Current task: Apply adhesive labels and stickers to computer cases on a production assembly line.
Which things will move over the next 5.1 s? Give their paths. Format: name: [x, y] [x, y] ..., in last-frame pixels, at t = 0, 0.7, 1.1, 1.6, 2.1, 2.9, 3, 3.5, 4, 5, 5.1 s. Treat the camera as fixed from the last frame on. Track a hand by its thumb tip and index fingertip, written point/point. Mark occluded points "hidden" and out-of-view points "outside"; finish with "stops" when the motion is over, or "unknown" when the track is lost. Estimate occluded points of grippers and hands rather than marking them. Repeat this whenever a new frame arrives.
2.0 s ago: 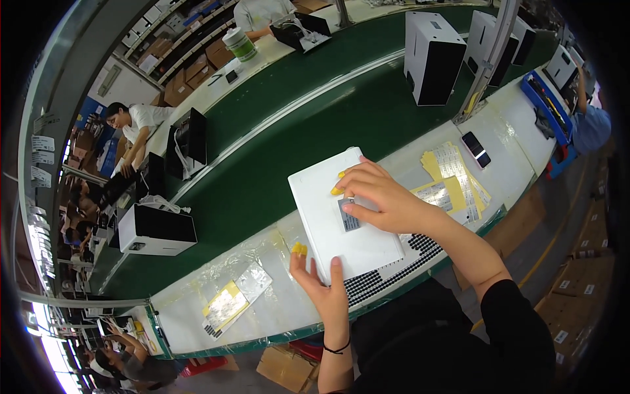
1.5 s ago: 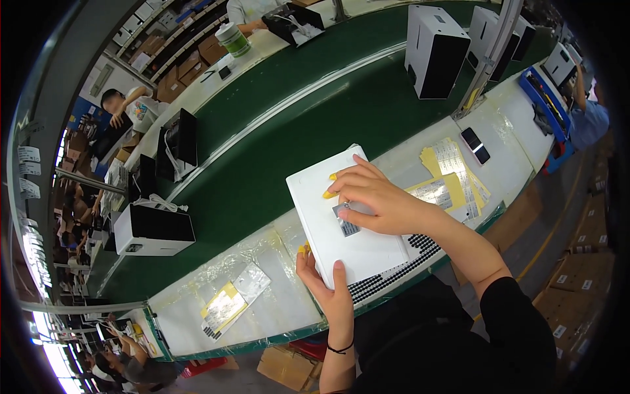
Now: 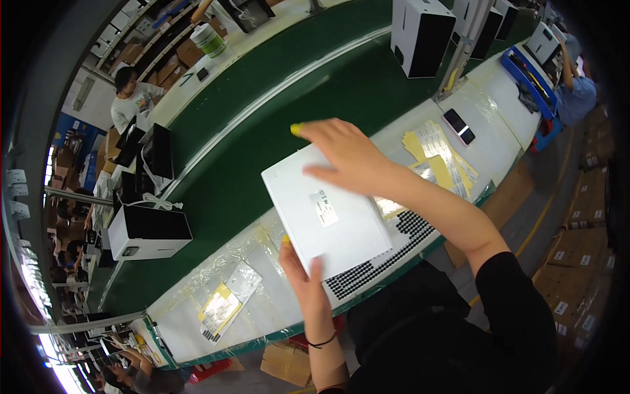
small black rubber foot: hidden hidden hidden hidden [338, 146] [327, 150] [326, 151] stops
small black rubber foot: hidden hidden hidden hidden hidden hidden hidden hidden [273, 191] [276, 179] [276, 178]
left hand: [313, 258]/[287, 243] [337, 291]/[327, 276] [330, 282]/[324, 274] [334, 272]/[331, 266] [332, 266]/[329, 257] [295, 270]/[280, 271] [279, 269]/[262, 272] [254, 222]/[231, 222] [273, 195]/[245, 189] [271, 181]/[263, 166] [271, 180]/[264, 165]
right hand: [315, 166]/[306, 142] [425, 226]/[423, 218] [423, 221]/[421, 215] [421, 219]/[421, 212] [346, 152]/[352, 138] [323, 151]/[324, 147] [327, 152]/[326, 150] [335, 157]/[335, 157] [339, 152]/[338, 150] [331, 150]/[334, 142] [331, 149]/[334, 141]

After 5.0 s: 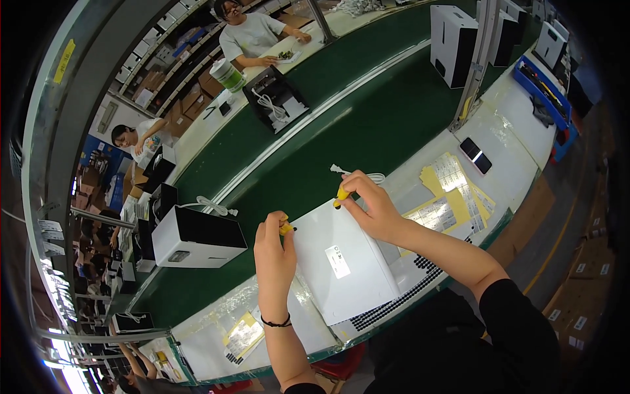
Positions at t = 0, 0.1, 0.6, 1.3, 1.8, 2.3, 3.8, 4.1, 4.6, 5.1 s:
white and black computer case: [342, 261] [342, 261] [342, 261] [342, 261] [342, 261] [342, 261] [337, 260] [337, 259] [310, 208] [301, 138]
small black rubber foot: [338, 207] [338, 207] [338, 206] [337, 202] [337, 202] [337, 202] [337, 202] [335, 203] [297, 142] [306, 80]
small black rubber foot: [294, 229] [295, 228] [296, 230] [295, 225] [295, 225] [295, 225] [295, 225] [293, 227] [263, 167] [274, 91]
small black rubber foot: hidden hidden hidden [382, 291] hidden hidden [381, 291] [381, 292] [332, 207] [312, 137]
small black rubber foot: hidden hidden hidden hidden [305, 325] [324, 322] [333, 311] [333, 313] [286, 234] [273, 146]
silver printed label: [338, 261] [338, 261] [338, 261] [338, 261] [338, 261] [338, 261] [338, 261] [333, 262] [291, 186] [289, 112]
left hand: [290, 233]/[282, 220] [289, 232]/[283, 220] [292, 234]/[292, 226] [285, 249]/[275, 234] [303, 330]/[271, 326] [324, 323]/[297, 319] [328, 313]/[295, 298] [333, 313]/[300, 297] [361, 378]/[363, 370] outside
right hand: [344, 204]/[346, 197] [344, 203]/[346, 197] [346, 202]/[347, 197] [389, 288]/[387, 286] [394, 296]/[386, 300] [377, 294]/[383, 248] [389, 271]/[396, 230] [374, 255]/[381, 216] [301, 171]/[311, 144] [302, 105]/[319, 86]

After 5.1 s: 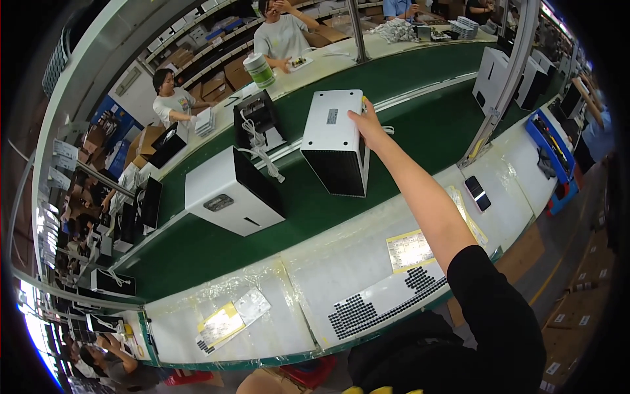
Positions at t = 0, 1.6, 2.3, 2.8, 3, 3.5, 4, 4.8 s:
white and black computer case: [336, 143] [388, 120] stops
white and black computer case: [233, 193] [233, 193] [248, 183] [259, 189] [294, 211] [321, 231] [346, 268] [341, 272]
small black rubber foot: [351, 93] [352, 65] [352, 65] [352, 65] [352, 65] [352, 65] [352, 65] hidden
small black rubber foot: [321, 95] [361, 78] [361, 78] [361, 78] [361, 78] [361, 78] [361, 78] hidden
small black rubber foot: [345, 144] [394, 120] [394, 120] [394, 120] [394, 120] [394, 120] [394, 120] hidden
small black rubber foot: [310, 143] [359, 117] [359, 117] [359, 117] [359, 117] [359, 117] [359, 117] hidden
silver printed label: [332, 116] [383, 92] stops

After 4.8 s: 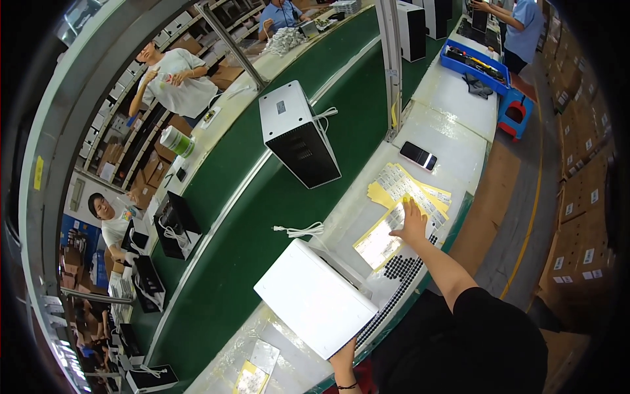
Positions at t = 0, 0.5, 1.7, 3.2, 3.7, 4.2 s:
yellow sheet of silver labels: [386, 237] [381, 207] [299, 390] outside outside [324, 393]
left hand: [357, 334]/[337, 327] [281, 363]/[267, 347] outside/[305, 391] outside outside/[328, 371] [305, 387]/[312, 361]
right hand: [392, 236]/[407, 202] [398, 226]/[392, 195] outside/[326, 389] [347, 393]/[352, 385] [333, 365]/[332, 360] [333, 353]/[328, 354]

